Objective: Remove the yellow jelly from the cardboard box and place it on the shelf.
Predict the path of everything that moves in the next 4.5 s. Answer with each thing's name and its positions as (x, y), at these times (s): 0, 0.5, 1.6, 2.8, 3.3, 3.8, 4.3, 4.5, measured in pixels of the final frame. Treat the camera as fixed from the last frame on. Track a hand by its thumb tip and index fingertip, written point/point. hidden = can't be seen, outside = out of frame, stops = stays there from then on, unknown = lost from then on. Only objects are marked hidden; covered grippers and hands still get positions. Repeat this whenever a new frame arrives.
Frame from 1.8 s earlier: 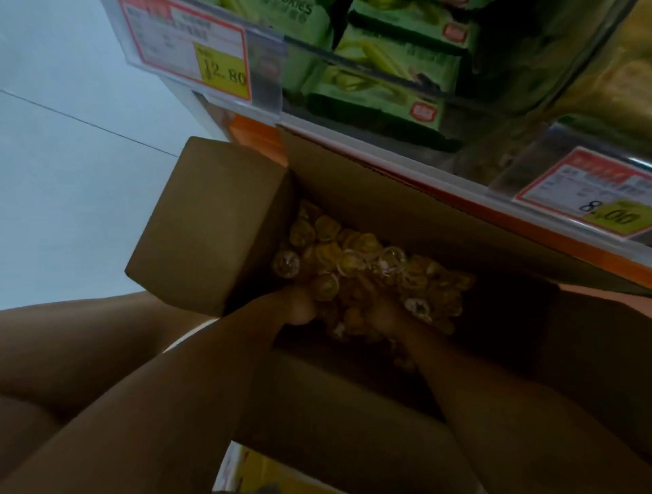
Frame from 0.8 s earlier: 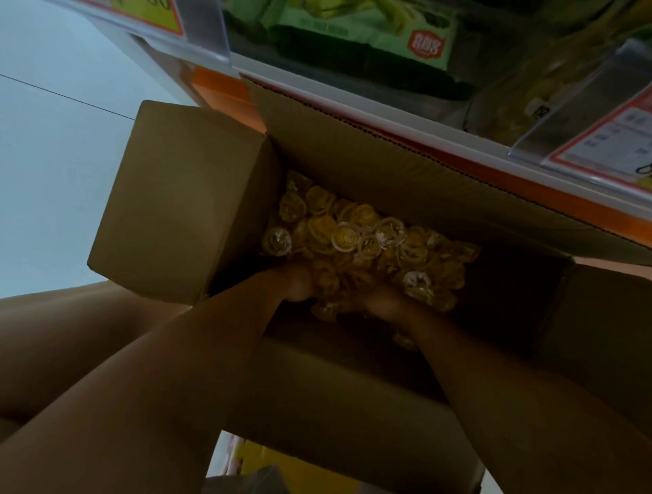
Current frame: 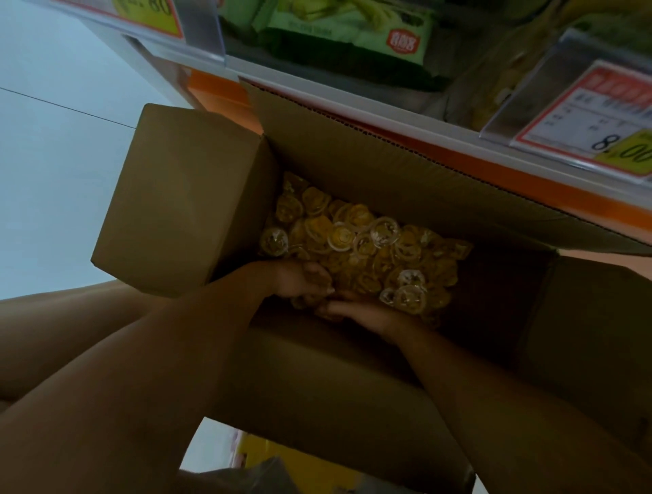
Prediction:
bunch of yellow jelly cups: (309, 295) (308, 303) (336, 312) (391, 271) (385, 262) (369, 275) (359, 269) (365, 279)
bunch of yellow jelly cups: hidden (356, 324) (404, 321) (649, 329) (583, 298) (562, 336) (546, 310) (569, 330)
left hand: (334, 287)/(332, 281) (333, 290)/(334, 282) (391, 270)/(377, 269) (514, 290)/(504, 191) (503, 278)/(489, 189) (475, 307)/(464, 205) (455, 294)/(451, 197) (455, 306)/(470, 225)
right hand: (318, 306)/(318, 300) (341, 328)/(339, 314) (406, 305)/(384, 285) outside/(561, 223) (611, 296)/(558, 194) (586, 313)/(509, 251) (560, 305)/(483, 238) (601, 298)/(524, 261)

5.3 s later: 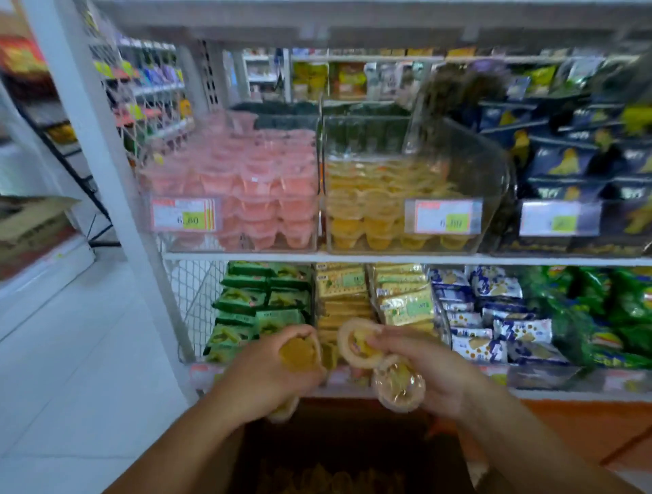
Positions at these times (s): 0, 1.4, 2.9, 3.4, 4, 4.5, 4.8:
bunch of yellow jelly cups: (295, 362) (299, 191) (334, 143) (394, 133) (423, 126) (379, 166) (377, 162)
bunch of yellow jelly cups: (381, 364) (389, 176) (424, 189) hidden hidden (424, 190) (424, 190)
left hand: (332, 373)/(324, 332) (329, 220)/(327, 175) (370, 167)/(350, 154) (417, 172)/(400, 109) (439, 161)/(434, 113) (410, 148)/(408, 139) (399, 134)/(404, 134)
right hand: (367, 345)/(352, 340) (373, 162)/(377, 170) (426, 185)/(423, 190) (407, 131)/(389, 154) (437, 114)/(409, 136) (462, 174)/(445, 176) (464, 181)/(441, 179)

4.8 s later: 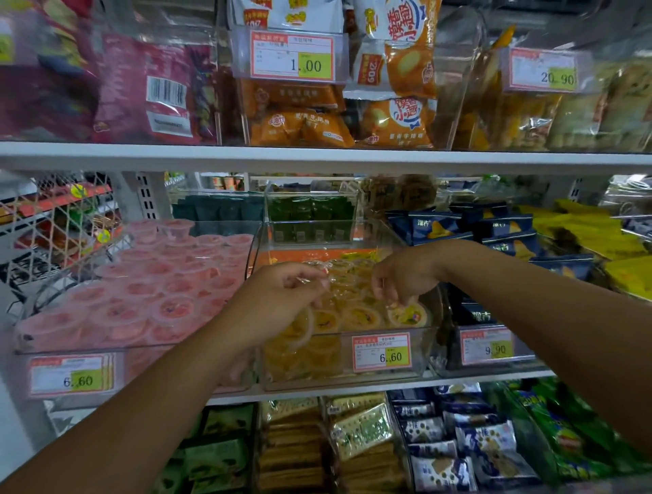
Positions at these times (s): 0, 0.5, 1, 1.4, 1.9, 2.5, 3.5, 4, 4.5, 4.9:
bunch of yellow jelly cups: (297, 326) (297, 314) (322, 279) (285, 288) (269, 303) hidden hidden hidden hidden hidden
left hand: (327, 275)/(332, 276) (315, 262)/(323, 268) (309, 256)/(314, 223) (256, 300)/(259, 256) (248, 313)/(247, 262) (219, 480)/(226, 451) outside outside outside outside
right hand: (402, 303)/(379, 300) (383, 295)/(352, 281) (330, 288)/(316, 279) (290, 298)/(287, 283) (294, 263)/(292, 251) (274, 480)/(262, 483) outside outside outside outside

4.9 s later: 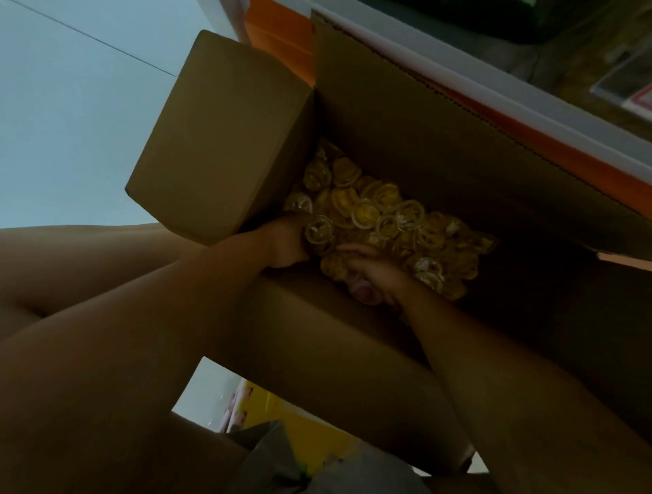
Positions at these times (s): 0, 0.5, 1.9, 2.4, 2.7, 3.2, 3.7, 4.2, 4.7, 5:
pink jelly cup: (366, 291) (404, 299) (496, 376) (535, 406) (537, 332) hidden hidden hidden hidden hidden
bunch of yellow jelly cups: hidden hidden (410, 297) (419, 299) (408, 252) (536, 175) hidden hidden hidden hidden
left hand: (304, 250)/(313, 223) (319, 213)/(320, 193) (516, 302)/(457, 285) (512, 285)/(520, 254) (498, 231)/(490, 214) unknown
right hand: (346, 264)/(335, 249) (391, 266)/(383, 247) (466, 307)/(477, 275) (497, 326)/(504, 282) (606, 276)/(522, 267) unknown

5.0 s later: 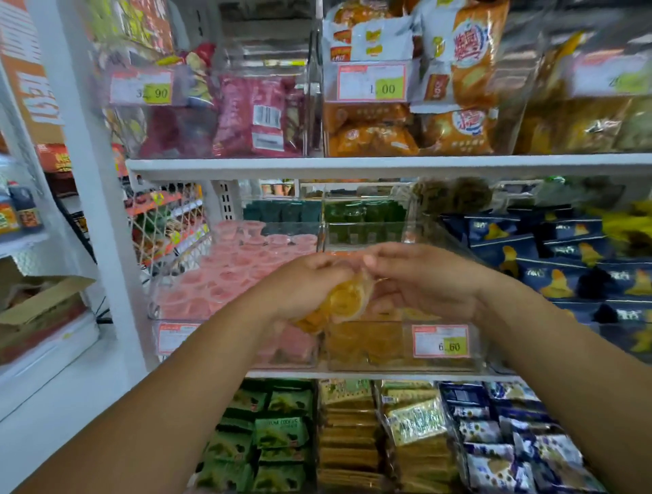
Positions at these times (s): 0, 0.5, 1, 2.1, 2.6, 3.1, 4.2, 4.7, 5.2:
bunch of yellow jelly cups: (340, 300) (315, 253) (340, 256) (352, 264) (405, 268) (448, 289) hidden hidden hidden
left hand: (358, 259)/(356, 262) (327, 216)/(318, 249) (355, 239)/(351, 256) (370, 242)/(386, 233) (417, 254)/(401, 226) (419, 299)/(419, 278) (349, 491)/(360, 480) outside outside
right hand: (362, 264)/(346, 269) (360, 260)/(358, 262) (377, 288)/(380, 289) (413, 285)/(414, 283) (412, 260)/(398, 260) (438, 271)/(433, 273) (387, 443)/(372, 437) outside outside

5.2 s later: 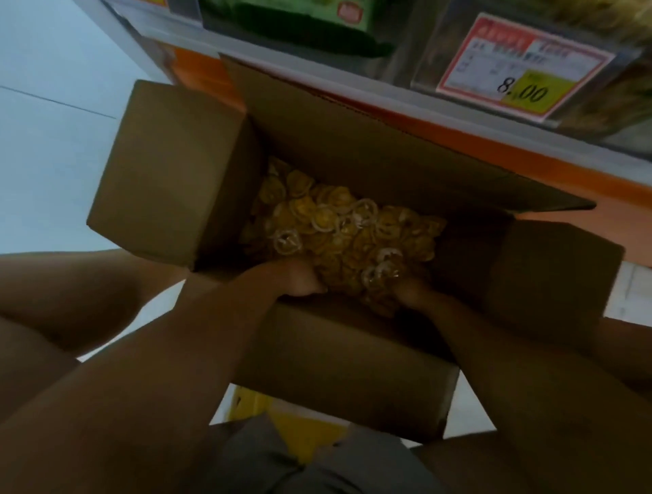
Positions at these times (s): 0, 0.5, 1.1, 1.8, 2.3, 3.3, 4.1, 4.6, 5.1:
bunch of yellow jelly cups: hidden hidden (355, 305) (362, 301) (388, 291) hidden hidden hidden hidden
left hand: (329, 281)/(332, 263) (339, 299)/(339, 272) (347, 314)/(350, 286) (330, 299)/(353, 275) (366, 273)/(366, 266) unknown
right hand: (390, 275)/(393, 262) (360, 286)/(370, 269) (359, 288)/(356, 287) (357, 286)/(348, 288) (392, 269)/(368, 261) unknown

